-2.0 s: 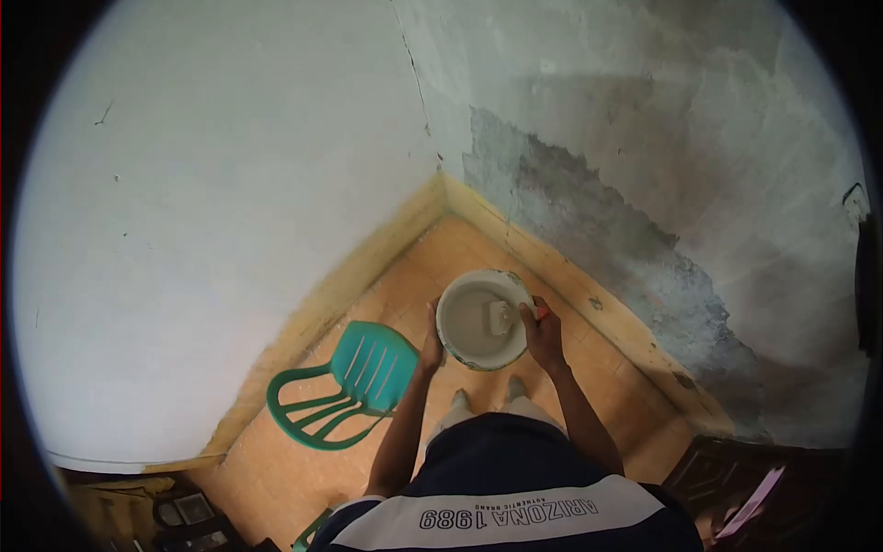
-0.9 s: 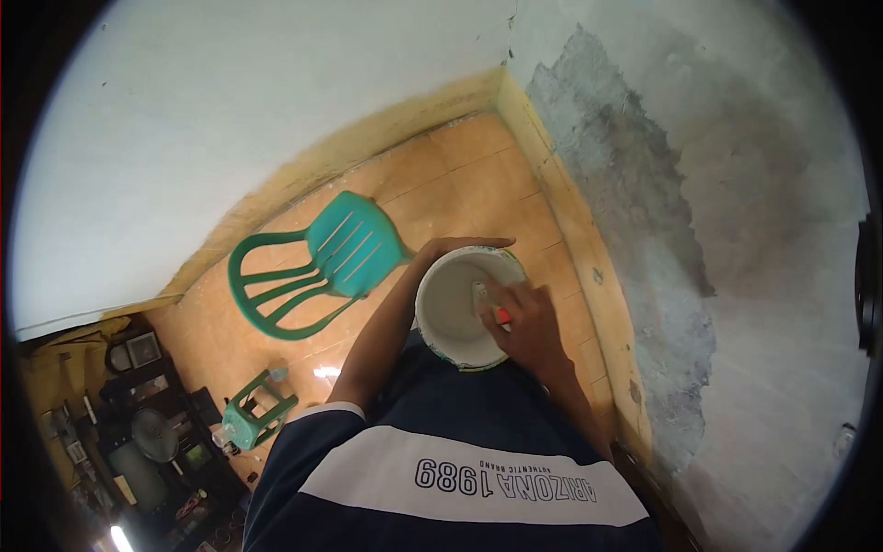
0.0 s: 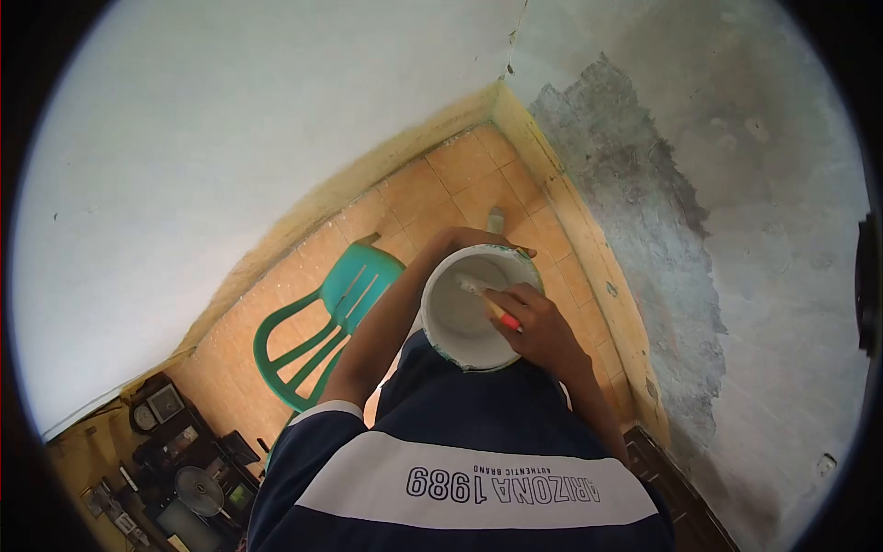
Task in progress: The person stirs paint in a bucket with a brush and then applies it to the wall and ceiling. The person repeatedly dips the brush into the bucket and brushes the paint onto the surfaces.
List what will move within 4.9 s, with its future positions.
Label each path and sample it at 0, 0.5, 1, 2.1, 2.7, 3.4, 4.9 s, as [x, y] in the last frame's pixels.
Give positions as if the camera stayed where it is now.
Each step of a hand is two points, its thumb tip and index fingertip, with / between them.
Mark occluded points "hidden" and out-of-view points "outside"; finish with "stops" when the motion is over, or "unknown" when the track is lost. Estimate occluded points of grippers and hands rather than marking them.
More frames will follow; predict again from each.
white paint bucket: [481, 308] [493, 191] [501, 127] [439, 100] [429, 91] [426, 82] [427, 68]
paintbrush with red-tipped handle: [488, 304] [508, 177] [510, 103] [438, 73] [425, 62] [418, 65] [413, 55]
left hand: [516, 257]/[521, 267] [520, 146]/[523, 165] [524, 88]/[526, 107] [480, 73]/[479, 91] [474, 62]/[475, 80] [465, 52]/[466, 70] [466, 39]/[467, 57]
right hand: [494, 319]/[489, 292] [532, 186]/[521, 176] [540, 107]/[522, 91] [447, 80]/[451, 73] [433, 77]/[430, 60] [427, 74]/[433, 66] [426, 63]/[430, 56]

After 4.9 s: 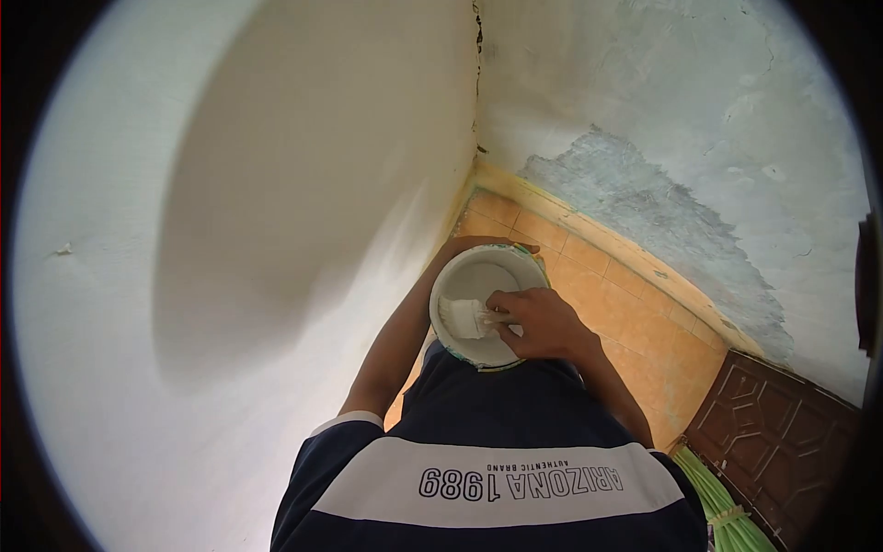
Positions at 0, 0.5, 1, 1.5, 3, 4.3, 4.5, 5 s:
white paint bucket: [488, 306] [491, 302] [489, 302] [485, 303] [494, 326] [507, 297] [507, 287] [501, 287]
paintbrush with red-tipped handle: [480, 319] [487, 300] [485, 297] [478, 304] [618, 255] [530, 208] [524, 197] [520, 188]
left hand: [506, 251]/[511, 260] [508, 255]/[511, 263] [503, 249]/[508, 256] [494, 252]/[499, 260] [476, 302]/[510, 277] [502, 311]/[491, 305] [502, 301]/[492, 295] [496, 302]/[487, 295]
right hand: [504, 328]/[497, 309] [515, 318]/[505, 300] [521, 310]/[496, 292] [508, 314]/[491, 304] [619, 276]/[613, 271] [529, 211]/[527, 214] [522, 201]/[519, 203] [518, 191]/[516, 193]

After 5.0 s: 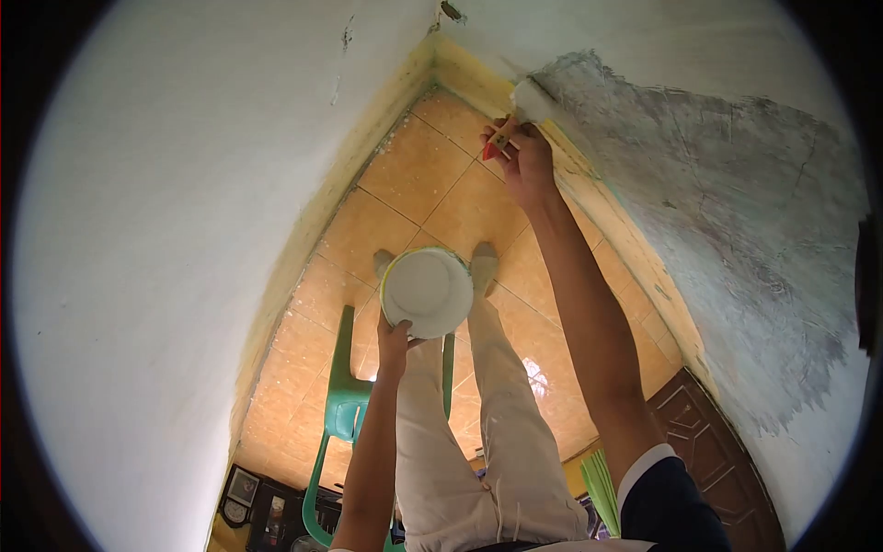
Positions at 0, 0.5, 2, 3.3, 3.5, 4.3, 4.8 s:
paintbrush with red-tipped handle: [519, 115] [546, 107] [561, 105] [529, 97] [522, 107] [509, 109] [574, 92]
right hand: [511, 120]/[505, 121] [523, 120]/[525, 125] [564, 112]/[540, 109] [519, 103]/[491, 116] [519, 107]/[492, 122] [506, 105]/[484, 121] [564, 101]/[524, 117]

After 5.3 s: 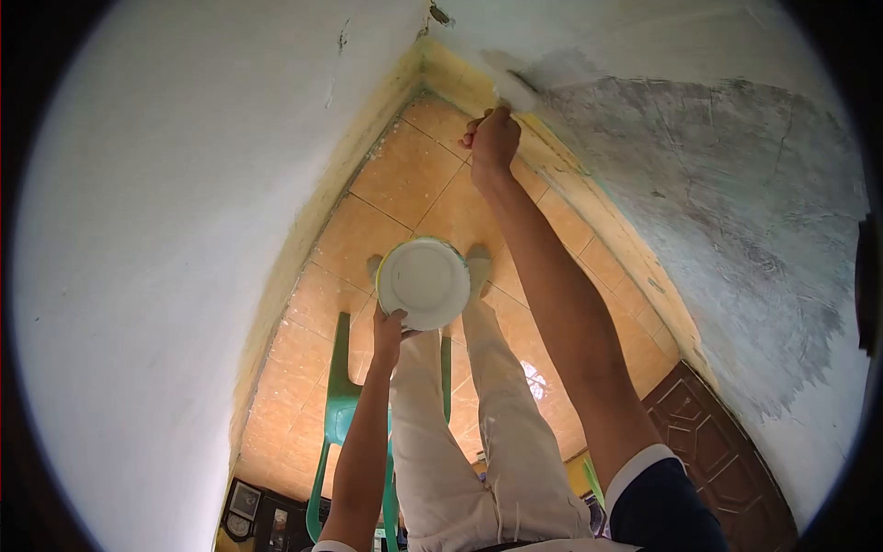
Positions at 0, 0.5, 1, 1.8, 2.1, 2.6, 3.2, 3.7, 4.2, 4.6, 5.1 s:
paintbrush with red-tipped handle: [505, 101] [511, 98] [493, 100] [485, 114] [513, 102] [486, 110] [509, 100] [495, 107] [488, 107] [494, 103] [480, 112]
right hand: [504, 104]/[481, 117] [507, 99]/[480, 113] [490, 105]/[468, 120] [486, 113]/[466, 127] [506, 111]/[478, 125] [480, 112]/[461, 128] [498, 103]/[475, 118] [495, 110]/[473, 124] [480, 110]/[465, 127] [489, 109]/[467, 125] [480, 110]/[459, 125]

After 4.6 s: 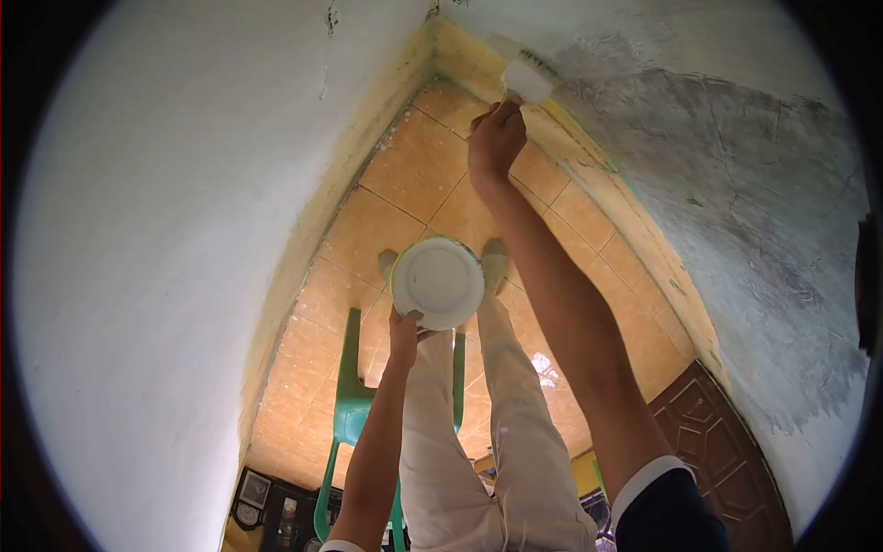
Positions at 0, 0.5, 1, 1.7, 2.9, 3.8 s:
paintbrush with red-tipped handle: [517, 91] [500, 102] [516, 82] [513, 81] [513, 90] [510, 97]

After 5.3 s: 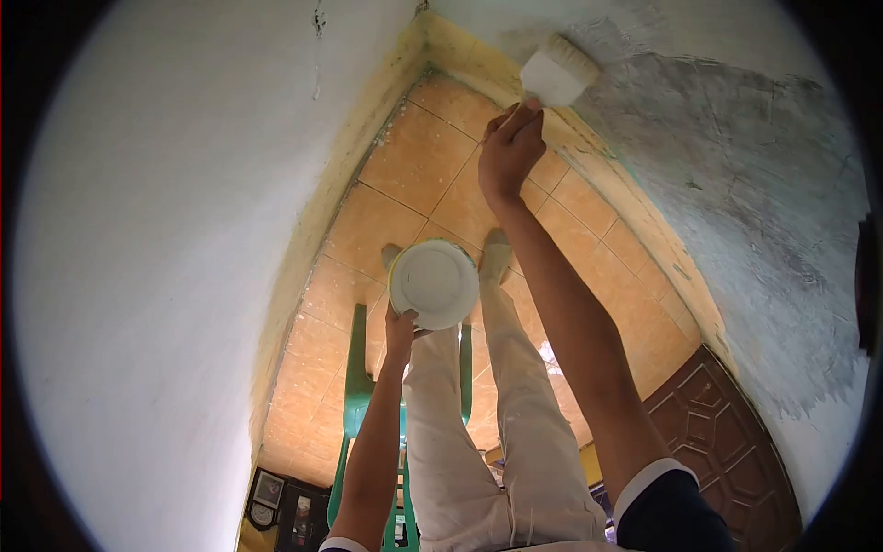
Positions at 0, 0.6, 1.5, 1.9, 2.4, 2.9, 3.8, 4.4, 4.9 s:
white paint bucket: [433, 284] [451, 286] [444, 289] [432, 296] [415, 302] [407, 296] [395, 303] [396, 285] [385, 278]
paintbrush with red-tipped handle: [544, 90] [539, 100] [603, 83] [773, 91] [542, 87] hidden [626, 56] [553, 76] [516, 92]
left hand: [416, 315]/[406, 289] [434, 314]/[426, 291] [423, 325]/[414, 294] [411, 332]/[399, 301] [393, 338]/[384, 305] [376, 333]/[370, 295] [367, 337]/[359, 301] [368, 316]/[364, 287] [360, 306]/[355, 281]
right hand: [525, 99]/[501, 116] [541, 104]/[513, 123] [605, 87]/[557, 105] [775, 129]/[683, 136] [541, 85]/[508, 109] [815, 93]/[708, 97] [632, 60]/[556, 91] [540, 77]/[507, 103] [505, 94]/[482, 120]

